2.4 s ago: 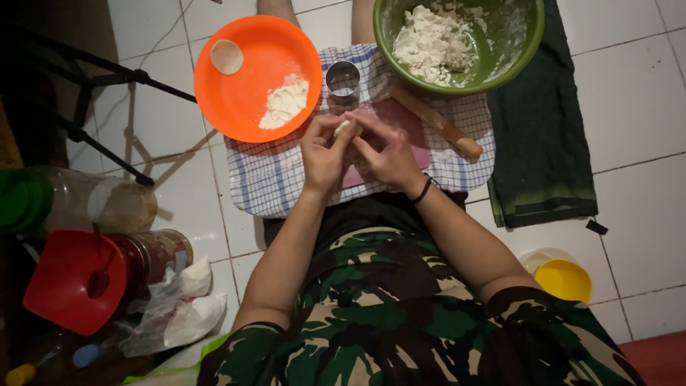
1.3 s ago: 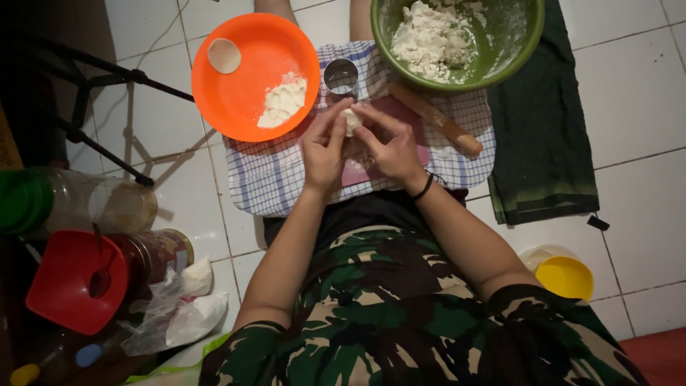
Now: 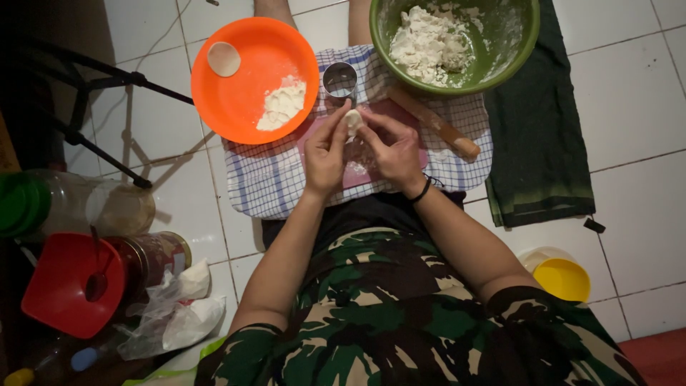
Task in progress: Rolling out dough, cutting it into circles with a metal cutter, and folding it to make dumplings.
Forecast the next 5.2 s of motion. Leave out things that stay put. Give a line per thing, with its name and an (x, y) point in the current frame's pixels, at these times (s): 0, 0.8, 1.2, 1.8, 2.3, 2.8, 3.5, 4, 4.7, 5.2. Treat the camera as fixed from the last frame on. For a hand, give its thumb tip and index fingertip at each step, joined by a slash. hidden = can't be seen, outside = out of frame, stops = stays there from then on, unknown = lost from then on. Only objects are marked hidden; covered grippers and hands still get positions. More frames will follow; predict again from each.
right hand: (356, 129)/(358, 111) (347, 131)/(352, 108) (344, 138)/(345, 120) (349, 131)/(350, 106) (347, 132)/(350, 110) (355, 126)/(354, 108) (349, 128)/(358, 101) (344, 133)/(345, 113) (346, 135)/(348, 113) (348, 136)/(350, 120)

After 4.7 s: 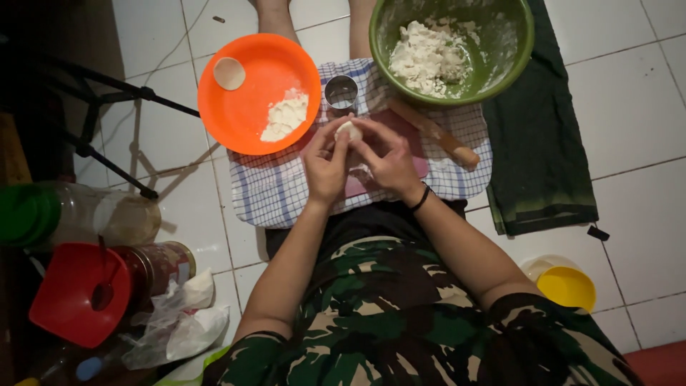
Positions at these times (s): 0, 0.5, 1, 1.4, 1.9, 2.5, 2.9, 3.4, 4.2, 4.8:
left hand: (349, 131)/(349, 116) (346, 134)/(349, 116) (349, 134)/(347, 117) (349, 135)/(347, 117) (337, 133)/(342, 112) (340, 137)/(335, 107) (341, 136)/(343, 110) (340, 135)/(341, 113) (336, 132)/(340, 110) (339, 131)/(334, 109)
right hand: (344, 143)/(346, 121) (346, 143)/(348, 127) (346, 142)/(349, 119) (351, 137)/(356, 116) (343, 151)/(342, 127) (352, 139)/(347, 116) (346, 147)/(343, 120) (346, 145)/(344, 119) (344, 142)/(347, 114) (355, 133)/(354, 119)

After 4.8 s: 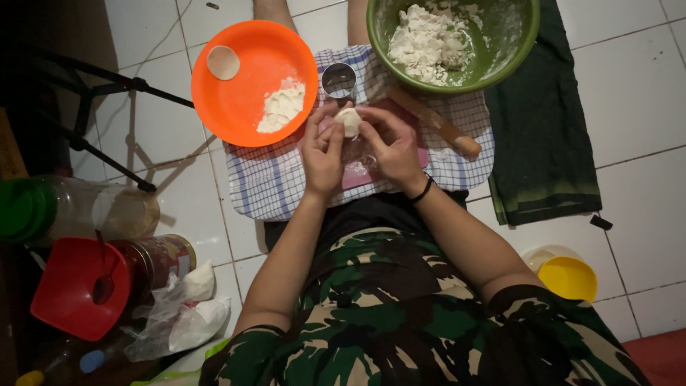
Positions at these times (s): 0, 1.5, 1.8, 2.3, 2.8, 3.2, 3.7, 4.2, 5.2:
left hand: (339, 122)/(333, 100) (343, 127)/(343, 106) (343, 125)/(342, 104) (342, 126)/(340, 99) (345, 125)/(344, 101) (338, 124)/(338, 99) (332, 124)/(334, 102) (345, 125)/(346, 104) (337, 120)/(346, 105)
right hand: (355, 125)/(354, 110) (350, 133)/(348, 113) (348, 133)/(346, 105) (347, 135)/(348, 106) (353, 129)/(359, 93) (345, 136)/(347, 108) (340, 139)/(344, 106) (348, 139)/(347, 112) (354, 124)/(356, 98)

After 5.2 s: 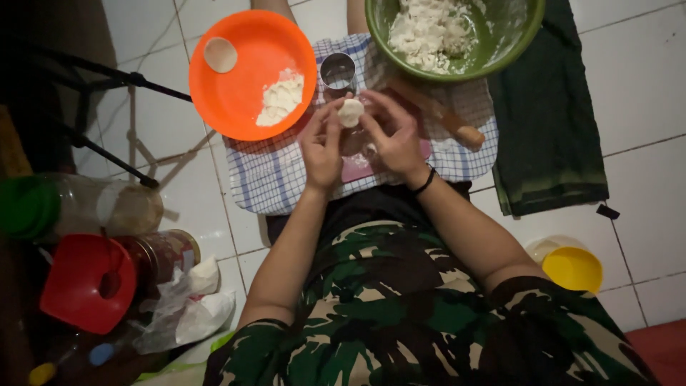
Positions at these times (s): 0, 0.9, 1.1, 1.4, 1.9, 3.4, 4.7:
small white dough piece: (350, 112) (324, 110) (325, 110) (325, 110) (326, 110) (350, 122) (342, 116)
left hand: (336, 114)/(345, 98) (313, 111)/(311, 93) (313, 111)/(313, 93) (312, 110)/(313, 92) (313, 108)/(312, 90) (346, 121)/(346, 100) (335, 120)/(334, 97)
right hand: (353, 118)/(354, 91) (358, 138)/(358, 127) (356, 137)/(355, 133) (351, 139)/(352, 137) (348, 136)/(354, 137) (355, 121)/(352, 115) (348, 132)/(343, 100)

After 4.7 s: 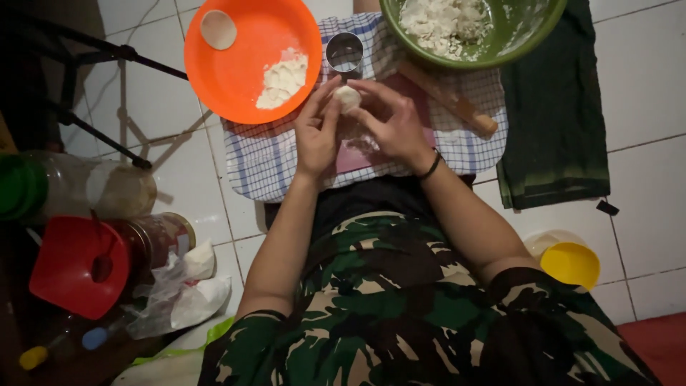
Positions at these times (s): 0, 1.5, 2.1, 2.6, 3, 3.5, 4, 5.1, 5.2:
small white dough piece: (346, 100) (218, 100) (224, 95) (230, 97) (230, 97) (302, 101) (320, 100) stops
left hand: (339, 104)/(339, 79) (211, 101)/(205, 85) (219, 97)/(212, 80) (230, 97)/(226, 83) (232, 98)/(224, 83) (305, 103)/(297, 83) (321, 102)/(319, 83) stops
right hand: (352, 116)/(349, 83) (283, 67)/(288, 71) (278, 67)/(274, 67) (279, 90)/(279, 88) (277, 85)/(278, 86) (350, 101)/(348, 99) (355, 119)/(353, 115) (354, 142)/(345, 114) (358, 143)/(352, 115)

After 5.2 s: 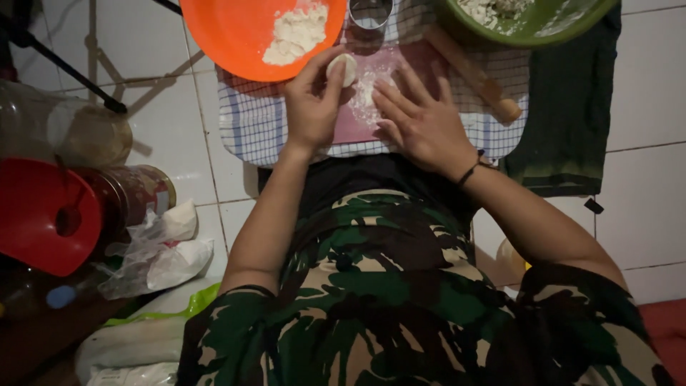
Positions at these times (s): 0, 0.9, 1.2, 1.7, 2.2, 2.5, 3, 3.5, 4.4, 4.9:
small white dough piece: (342, 70) (345, 69) (344, 70) (343, 71) (342, 71) (342, 71) (340, 71) (359, 73) (383, 73) (383, 69)
left hand: (345, 71)/(344, 49) (347, 69)/(347, 49) (347, 68)/(347, 49) (344, 69)/(346, 51) (345, 70)/(344, 49) (345, 70)/(345, 50) (343, 70)/(343, 51) (359, 74)/(357, 56) (354, 75)/(346, 60) (296, 76)/(298, 62)
right hand: (379, 123)/(375, 91) (368, 134)/(359, 104) (394, 117)/(389, 87) (358, 132)/(357, 92) (388, 136)/(388, 96) (357, 136)/(351, 102) (394, 144)/(384, 113) (375, 103)/(381, 64) (388, 76)/(391, 54) (385, 73)/(391, 52)

